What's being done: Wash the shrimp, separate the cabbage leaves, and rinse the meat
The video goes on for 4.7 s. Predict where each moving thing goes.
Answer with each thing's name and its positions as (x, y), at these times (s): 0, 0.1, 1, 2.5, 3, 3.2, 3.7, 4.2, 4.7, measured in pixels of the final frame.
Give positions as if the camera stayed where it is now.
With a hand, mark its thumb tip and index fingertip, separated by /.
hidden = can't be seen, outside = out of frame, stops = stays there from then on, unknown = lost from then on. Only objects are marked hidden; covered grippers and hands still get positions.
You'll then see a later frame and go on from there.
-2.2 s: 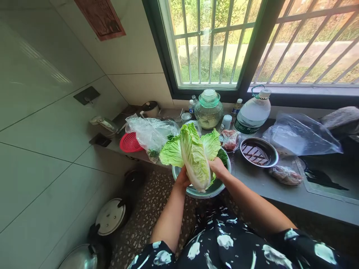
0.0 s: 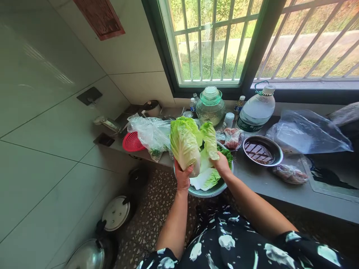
napa cabbage head: (186, 146) (177, 145) (174, 151) (244, 147) (230, 148) (203, 151) (197, 159) (181, 160) (172, 166)
green outer cabbage leaf: (208, 146) (214, 148) (207, 173) (207, 173) hidden hidden hidden hidden hidden
light green cabbage leaf: hidden hidden hidden (168, 161) (203, 172) hidden hidden hidden hidden
light green cabbage leaf: hidden hidden hidden hidden hidden hidden hidden (216, 148) (211, 154)
left hand: (192, 165)/(179, 154) (185, 165)/(173, 155) (170, 165)/(178, 156) (177, 158)/(174, 156) (206, 164)/(200, 158) (209, 165)/(198, 149) (193, 164)/(193, 156) (180, 167)/(181, 159) (163, 169)/(172, 160)
right hand: (209, 158)/(209, 154) (209, 160)/(209, 155) (206, 173)/(206, 177) (249, 150)/(243, 144) (226, 155)/(224, 147) (206, 158)/(209, 146) (204, 162)/(206, 151) (214, 156)/(215, 151) (216, 153)/(216, 151)

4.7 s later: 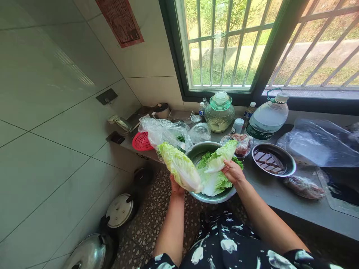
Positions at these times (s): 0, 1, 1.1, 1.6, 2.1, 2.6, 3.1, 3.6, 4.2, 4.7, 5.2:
napa cabbage head: (180, 167) (205, 159) (207, 161) (227, 157) (252, 152) (219, 157) (212, 161) (182, 157) (186, 164) (212, 164) (209, 162)
pale green cabbage leaf: hidden hidden hidden (181, 168) (178, 162) (200, 167) (200, 167) hidden hidden hidden hidden
pale green cabbage leaf: hidden hidden hidden hidden hidden hidden hidden (222, 151) (215, 173) hidden hidden
left hand: (172, 170)/(181, 162) (204, 163)/(198, 153) (200, 167)/(199, 156) (188, 179)/(187, 168) (190, 165)/(187, 164) (225, 169)/(217, 156) (216, 170)/(207, 158) (196, 164)/(182, 156) (187, 168)/(186, 161) (207, 167)/(208, 162) (210, 176)/(202, 161)
right hand: (224, 158)/(225, 156) (212, 168)/(209, 156) (215, 169)/(211, 157) (231, 157)/(227, 156) (252, 160)/(246, 153) (223, 164)/(224, 154) (219, 162)/(216, 160) (215, 162)/(216, 157) (216, 171)/(221, 164) (215, 155)/(212, 155) (216, 161)/(215, 158)

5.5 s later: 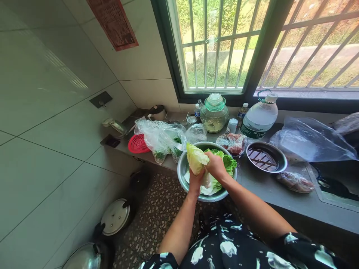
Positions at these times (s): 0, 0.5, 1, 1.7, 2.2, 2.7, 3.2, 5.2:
napa cabbage head: (196, 159) (182, 168) (172, 164) (198, 167) (200, 161) (203, 160) (203, 160) (199, 163)
pale green cabbage leaf: (210, 150) (205, 152) (205, 178) (212, 182) stops
left hand: (205, 170)/(196, 160) (184, 169)/(181, 164) (176, 163)/(171, 164) (191, 158)/(198, 159) (206, 179)/(205, 172) (207, 184)/(202, 175) unknown
right hand: (206, 161)/(203, 157) (210, 155)/(210, 154) (207, 175)/(208, 167) unknown

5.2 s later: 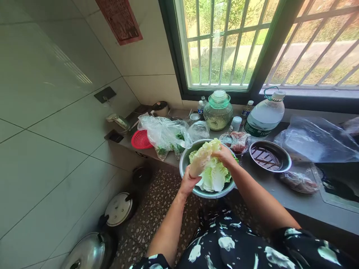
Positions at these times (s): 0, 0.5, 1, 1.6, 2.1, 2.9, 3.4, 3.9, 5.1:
napa cabbage head: (201, 160) (196, 157) (196, 157) (190, 157) (195, 158) (206, 162) (205, 163) (205, 161) (186, 156)
pale yellow-green cabbage leaf: (213, 148) (211, 152) (212, 153) (213, 154) (212, 173) (213, 180) stops
pale yellow cabbage leaf: hidden hidden hidden hidden hidden hidden hidden (217, 151) (212, 159)
left hand: (202, 177)/(195, 164) (203, 176)/(194, 166) (204, 174)/(197, 167) (205, 173)/(203, 169) (203, 175)/(204, 172) (211, 183)/(208, 181) (208, 190)/(204, 184) (203, 178)/(201, 177) (197, 168)/(194, 169)
right hand: (210, 154)/(211, 148) (209, 154)/(213, 147) (206, 161)/(209, 156) (209, 161)/(211, 156) (211, 158)/(215, 151) (209, 152)/(206, 149) (209, 161)/(206, 157) (210, 158)/(207, 153) (212, 159)/(213, 156)

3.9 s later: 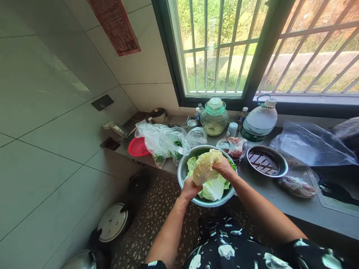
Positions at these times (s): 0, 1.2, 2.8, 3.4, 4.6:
napa cabbage head: (204, 169) (184, 164) (204, 168) (196, 172) (203, 167)
pale yellow cabbage leaf: (215, 158) (210, 166) hidden hidden hidden
left hand: (202, 187)/(200, 186) (196, 176)/(193, 177) (206, 193)/(204, 176) (203, 181)/(202, 176) (207, 185)/(202, 180)

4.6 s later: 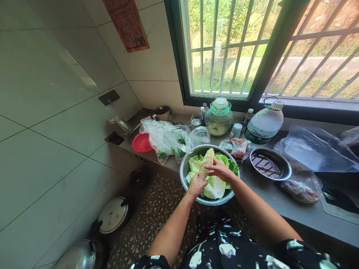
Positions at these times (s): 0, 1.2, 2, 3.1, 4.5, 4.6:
napa cabbage head: (206, 164) (207, 166) (207, 173) (203, 173) (204, 165) (204, 165)
left hand: (209, 182)/(204, 178) (207, 188)/(204, 185) (202, 187)/(207, 179) (207, 183)/(205, 180) (209, 179)/(205, 176) (210, 180)/(205, 175)
right hand: (207, 167)/(205, 161) (214, 155)/(211, 154) (213, 166)/(213, 154) (206, 165)/(207, 163) (209, 165)/(206, 160) (209, 165)/(207, 161)

